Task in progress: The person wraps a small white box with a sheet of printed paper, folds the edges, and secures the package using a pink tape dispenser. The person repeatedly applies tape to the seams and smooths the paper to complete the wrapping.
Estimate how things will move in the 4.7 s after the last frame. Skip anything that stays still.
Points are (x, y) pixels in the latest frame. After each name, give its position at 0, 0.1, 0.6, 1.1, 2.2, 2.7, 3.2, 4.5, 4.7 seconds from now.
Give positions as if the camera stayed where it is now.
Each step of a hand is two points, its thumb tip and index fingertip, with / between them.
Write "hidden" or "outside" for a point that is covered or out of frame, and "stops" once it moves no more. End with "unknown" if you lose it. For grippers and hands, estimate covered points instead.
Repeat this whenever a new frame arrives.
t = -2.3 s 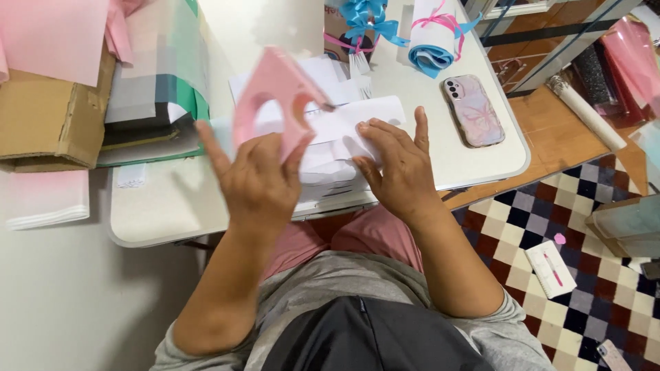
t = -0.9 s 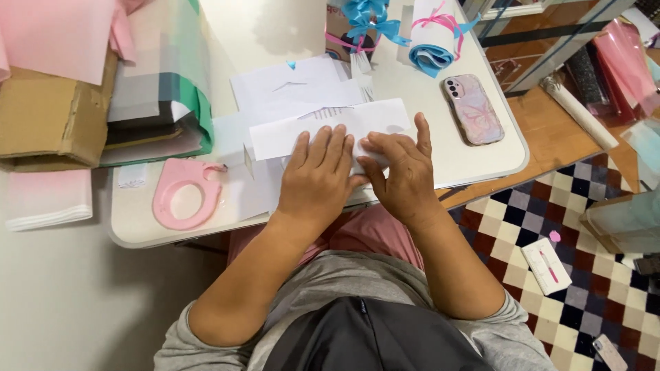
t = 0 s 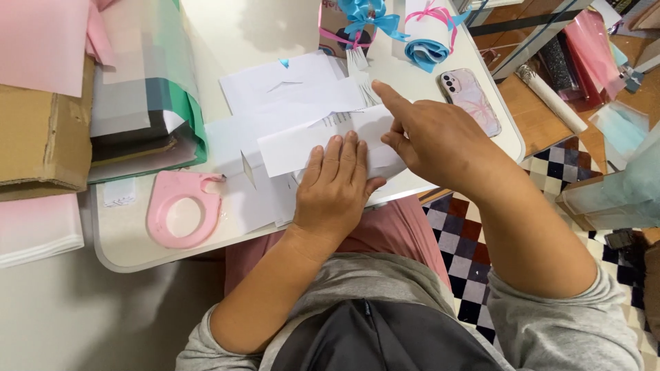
pink tape dispenser: (186, 206) (186, 206) (186, 206) (186, 206) (186, 206) (185, 200) (224, 209) (282, 216) (318, 254)
box wrapped in white paper: (334, 150) (333, 150) (335, 150) (342, 152) (351, 158) stops
left hand: (388, 177)/(363, 142) (388, 177)/(364, 142) (389, 177)/(364, 143) (389, 178)/(362, 143) (274, 205)/(239, 178) (222, 216)/(201, 209) (274, 248)/(256, 248) (308, 270)/(302, 251) (331, 281)/(329, 293)
right hand: (393, 137)/(379, 90) (393, 139)/(378, 93) (396, 135)/(386, 91) (390, 141)/(423, 66) (399, 214)/(403, 141) (400, 212)/(406, 151) (363, 227)/(378, 200) (388, 195)/(398, 192) (402, 165)/(404, 175)

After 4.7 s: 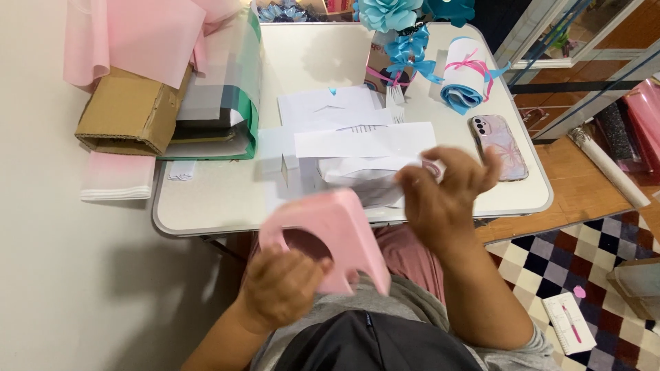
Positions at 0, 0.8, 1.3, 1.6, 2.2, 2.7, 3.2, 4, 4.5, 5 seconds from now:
pink tape dispenser: (323, 236) (219, 187) stops
box wrapped in white paper: (364, 159) (364, 159) (347, 156) (345, 156) (347, 161) (351, 160) (364, 163) (372, 145) (358, 139) (358, 139)
left hand: (329, 260)/(324, 266) (252, 205)/(224, 179) (350, 181)/(329, 144) (349, 183)/(328, 151) (348, 184)/(334, 154) (347, 182)/(332, 151) (333, 201)/(274, 137) (363, 210)/(311, 186) (291, 208)/(280, 190) (326, 199)/(304, 169)
right hand: (405, 169)/(407, 179) (391, 152)/(398, 160) (352, 143)/(362, 150) (350, 145)/(360, 150) (351, 153)/(363, 151) (389, 143)/(397, 107) (392, 205)/(409, 175) (383, 105)/(365, 88) (452, 156)/(446, 141) (403, 185)/(405, 168)

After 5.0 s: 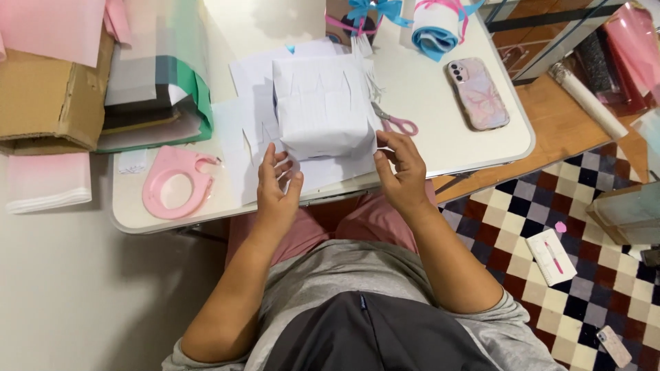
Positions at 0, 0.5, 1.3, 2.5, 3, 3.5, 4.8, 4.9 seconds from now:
left hand: (298, 177)/(270, 147) (289, 171)/(264, 135) (301, 176)/(281, 142) (304, 163)/(281, 141) (303, 163)/(278, 137) (303, 172)/(299, 164) (300, 175)/(310, 173) (300, 170)/(310, 168)
right hand: (379, 153)/(379, 134) (378, 149)/(382, 127) (370, 157)/(381, 129) (357, 158)/(372, 128) (355, 157)/(374, 124) (375, 158)/(371, 152) (368, 154)/(366, 153) (376, 147)/(376, 142)

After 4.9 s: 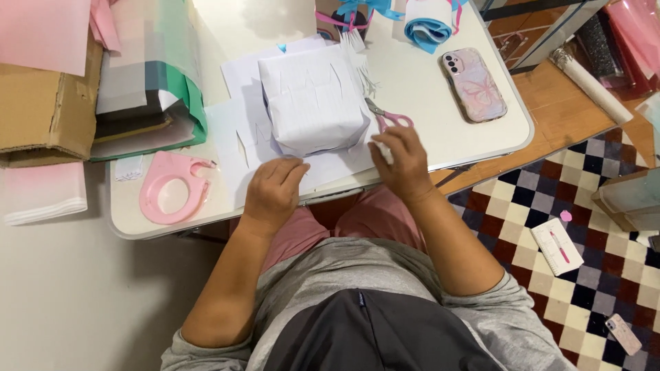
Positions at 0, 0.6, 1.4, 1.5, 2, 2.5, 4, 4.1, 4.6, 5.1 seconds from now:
pink tape dispenser: (174, 187) (174, 182) (253, 184) (250, 183) (265, 197) (258, 201) (181, 192) stops
left hand: (295, 170)/(305, 167) (208, 200)/(187, 194) (275, 218)/(268, 206) (277, 217)/(267, 206) (284, 234)/(277, 221) (257, 226)/(279, 213) (302, 153)/(284, 106) (307, 151)/(291, 107) (350, 139)/(316, 73) (357, 135)/(354, 81)
right hand: (371, 143)/(370, 138) (382, 149)/(382, 145) (300, 190)/(296, 187) (302, 194)/(300, 192) (334, 190)/(343, 189) (390, 159)/(403, 145) (359, 133)/(391, 103) (359, 132)/(387, 105) (358, 142)/(382, 123) (366, 155)/(381, 132)

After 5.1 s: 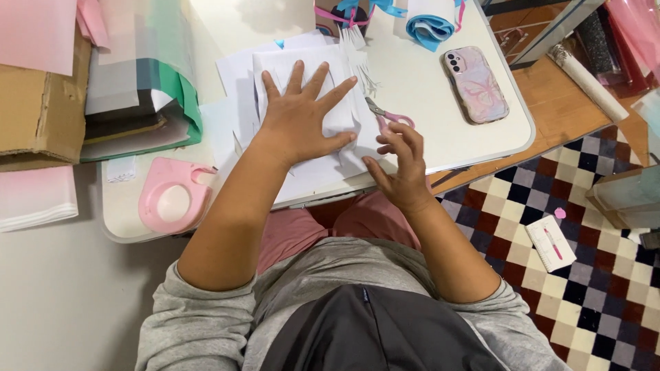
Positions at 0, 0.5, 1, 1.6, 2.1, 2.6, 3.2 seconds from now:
left hand: (357, 137)/(354, 80) (345, 140)/(338, 129) (342, 132)/(334, 133) (341, 129)/(334, 131) (339, 127)/(334, 130) (339, 129)/(334, 131) (238, 148)/(229, 127)
right hand: (366, 157)/(383, 134) (345, 158)/(349, 156) (342, 153)/(347, 155) (340, 141)/(340, 150) (337, 139)/(349, 152) (335, 154)/(350, 164) (342, 156)/(357, 139)

